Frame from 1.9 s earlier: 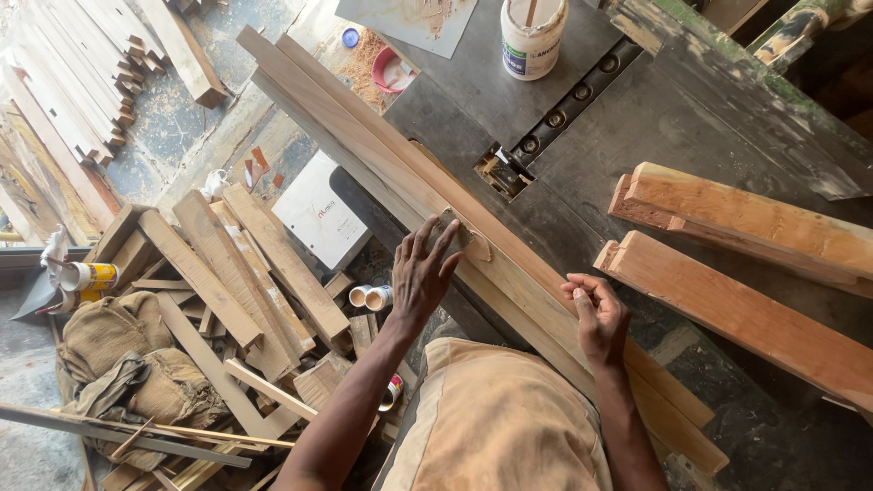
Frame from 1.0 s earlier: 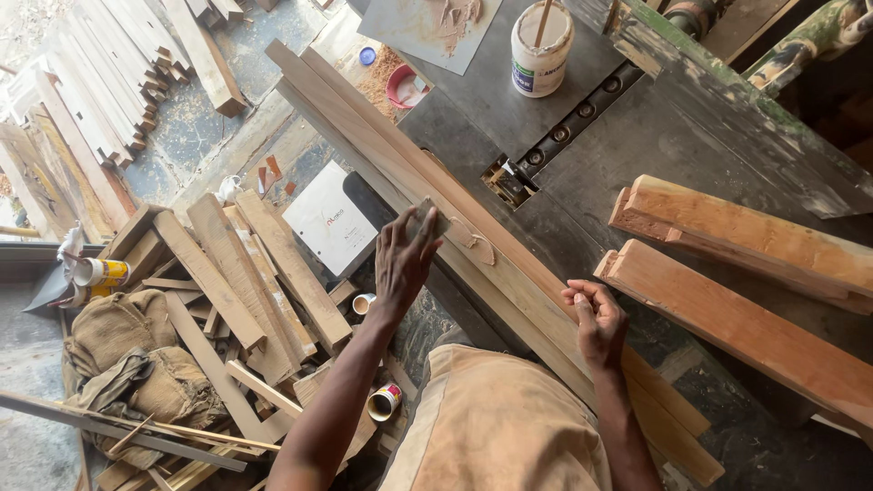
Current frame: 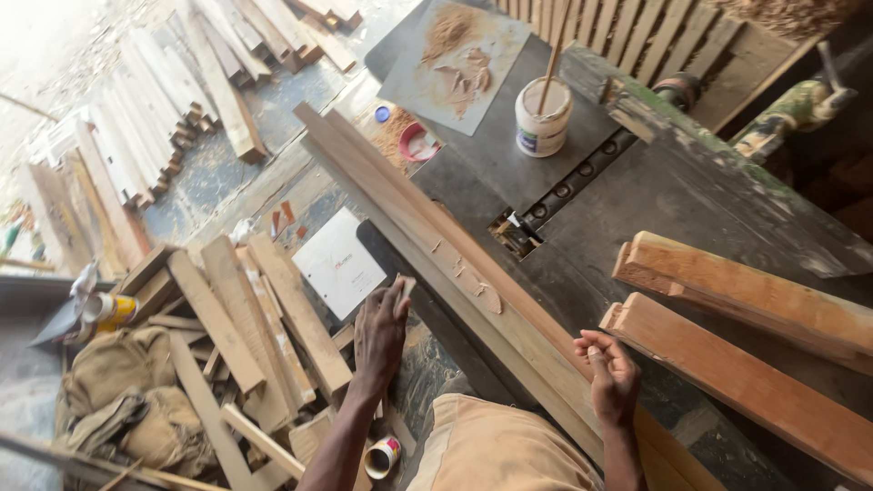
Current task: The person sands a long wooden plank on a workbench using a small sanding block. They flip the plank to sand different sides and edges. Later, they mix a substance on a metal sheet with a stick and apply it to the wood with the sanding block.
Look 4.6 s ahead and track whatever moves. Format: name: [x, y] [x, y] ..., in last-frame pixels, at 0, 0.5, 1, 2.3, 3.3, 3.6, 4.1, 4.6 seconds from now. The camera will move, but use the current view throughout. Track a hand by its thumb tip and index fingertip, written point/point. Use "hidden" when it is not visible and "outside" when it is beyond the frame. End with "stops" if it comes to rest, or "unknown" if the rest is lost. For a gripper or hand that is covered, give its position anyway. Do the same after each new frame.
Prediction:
small flat brown scraper: [405, 288] [400, 229] [415, 223] [432, 236] [480, 272] [488, 285] [501, 292] [506, 341]
left hand: [408, 299]/[401, 277] [401, 231]/[399, 232] [405, 228]/[406, 230] [415, 248]/[418, 244] [464, 280]/[463, 277] [472, 296]/[473, 289] [483, 307]/[484, 300] [493, 332]/[479, 336]
right hand: [593, 345]/[583, 332] [591, 349]/[580, 335] [589, 350]/[578, 337] [440, 229]/[428, 234] [490, 259]/[472, 266] [503, 275]/[481, 279] [515, 284]/[495, 289] [521, 348]/[507, 340]

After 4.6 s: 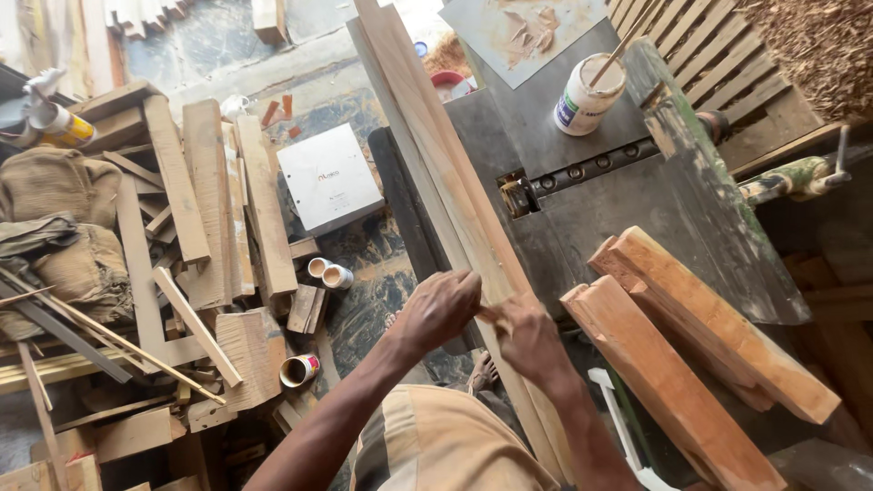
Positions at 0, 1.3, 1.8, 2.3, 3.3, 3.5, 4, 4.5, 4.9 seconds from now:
small flat brown scraper: [487, 312] [419, 243] [462, 228] [463, 204] [448, 200] [428, 189] [436, 194] [418, 224] [442, 186]
left hand: [479, 300]/[465, 298] [381, 137]/[387, 117] [445, 86]/[444, 78] [428, 93]/[422, 97] [431, 105]/[421, 108] [432, 105]/[422, 109] [428, 109]/[416, 109] stops
right hand: [498, 324]/[487, 312] [411, 239]/[427, 236] [453, 235]/[468, 234] [453, 210]/[466, 201] [437, 205]/[454, 195] [419, 200]/[433, 190] [421, 200]/[439, 187] [423, 224]/[426, 226] [428, 189]/[445, 186]

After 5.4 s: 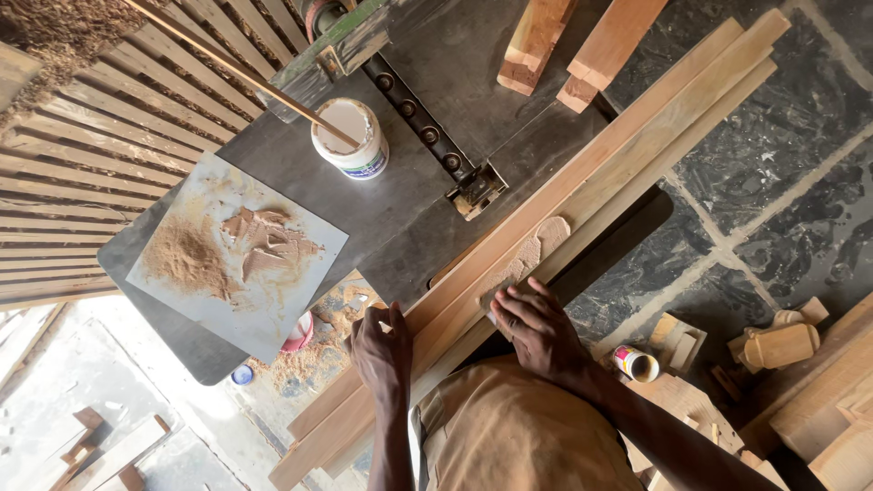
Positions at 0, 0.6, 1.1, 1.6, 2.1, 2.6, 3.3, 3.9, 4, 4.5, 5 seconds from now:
small flat brown scraper: [501, 299] [602, 216] [554, 247] [495, 287] [593, 218] [560, 223] [485, 286] [544, 305] [542, 315] [513, 384] [494, 409]
left hand: [395, 305]/[393, 323] [407, 309]/[406, 329] [401, 306]/[402, 327] [398, 304]/[398, 326] [396, 302]/[396, 320] [396, 302]/[396, 320] [396, 300]/[396, 316] [366, 327]/[380, 328] [348, 356]/[357, 350] outside [465, 473]/[458, 466]
right hand: [510, 323]/[495, 305] [609, 231]/[606, 207] [561, 260]/[559, 248] [502, 300]/[497, 287] [598, 222]/[593, 207] [571, 230]/[564, 219] [495, 295]/[487, 279] [547, 307]/[533, 294] [545, 322]/[529, 305] [525, 392]/[502, 381] [512, 435]/[483, 423]

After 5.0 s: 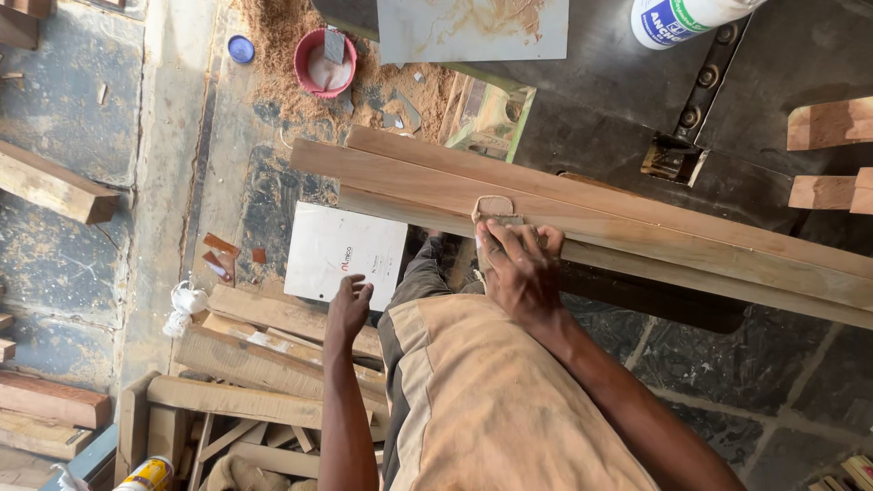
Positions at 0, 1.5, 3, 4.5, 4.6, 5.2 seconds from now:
small flat brown scraper: [501, 226] [576, 243] [607, 229] [485, 194] [492, 190] [505, 191]
left hand: [368, 285]/[360, 278] [357, 264]/[358, 262] [420, 229]/[417, 229] [483, 211]/[477, 214] [487, 208]/[480, 212] [502, 211]/[495, 216]
right hand: [492, 259]/[482, 229] [563, 253]/[559, 241] [599, 250]/[600, 222] [476, 184]/[476, 188] [486, 175]/[481, 183] [495, 171]/[493, 182]

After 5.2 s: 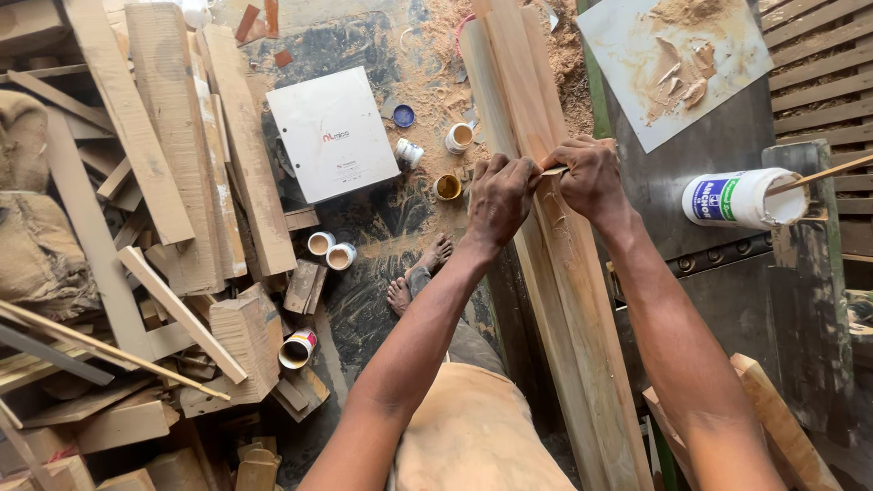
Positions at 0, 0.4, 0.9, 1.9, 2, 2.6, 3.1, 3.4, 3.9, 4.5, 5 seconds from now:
small flat brown scraper: [552, 172] [554, 204] [575, 250] [542, 274] [532, 256] [544, 81] [547, 98] [531, 114] [511, 161] [557, 141] [554, 169]
left hand: [543, 173]/[533, 173] [547, 210]/[537, 205] [569, 253]/[559, 250] [547, 308]/[552, 274] [541, 285]/[557, 262] [529, 89]/[528, 83] [519, 102]/[560, 77] [506, 118]/[538, 92] [494, 163]/[511, 141] [530, 145]/[570, 119] [532, 178]/[566, 150]
right hand: [560, 158]/[546, 165] [565, 194]/[548, 198] [590, 239]/[571, 242] [551, 290]/[543, 263] [540, 276]/[530, 248] [601, 205]/[607, 185] [603, 204]/[602, 190] [603, 201]/[600, 188] [610, 198]/[605, 186] [612, 200]/[607, 188] [607, 201]/[598, 189]

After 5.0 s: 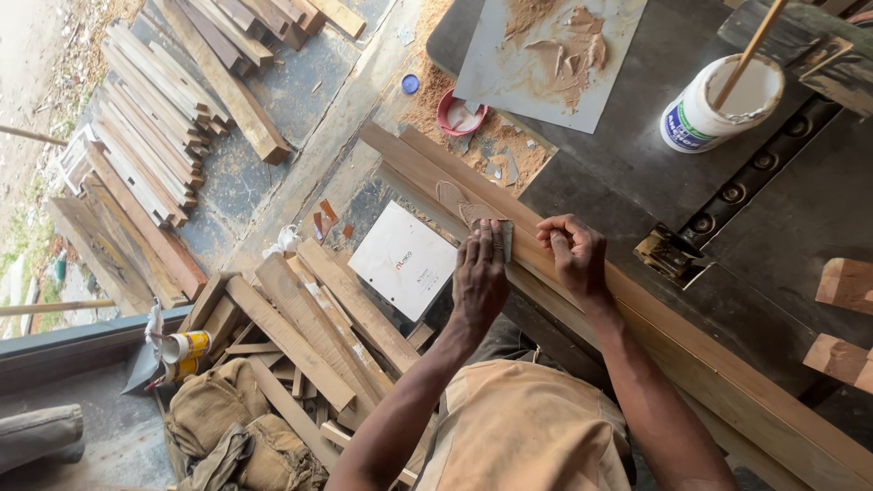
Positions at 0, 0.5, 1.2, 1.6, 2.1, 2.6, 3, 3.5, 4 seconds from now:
small flat brown scraper: [498, 239] [439, 212] [444, 203] [462, 212] [480, 223] [534, 246] [515, 230] [456, 247] [455, 257]
left hand: [489, 256]/[492, 222] [442, 221]/[447, 207] [441, 200]/[444, 199] [457, 209]/[459, 206] [477, 225]/[477, 223] [524, 248]/[535, 240] [499, 253]/[516, 226] [451, 255]/[450, 237] [452, 265]/[450, 248]
right hand: [556, 230]/[541, 227] [562, 230]/[548, 225] [547, 213]/[532, 210] [547, 213]/[533, 208] [548, 211]/[537, 205] [570, 211]/[559, 203] [574, 203]/[561, 199] [533, 243]/[512, 249] [552, 212]/[523, 218]

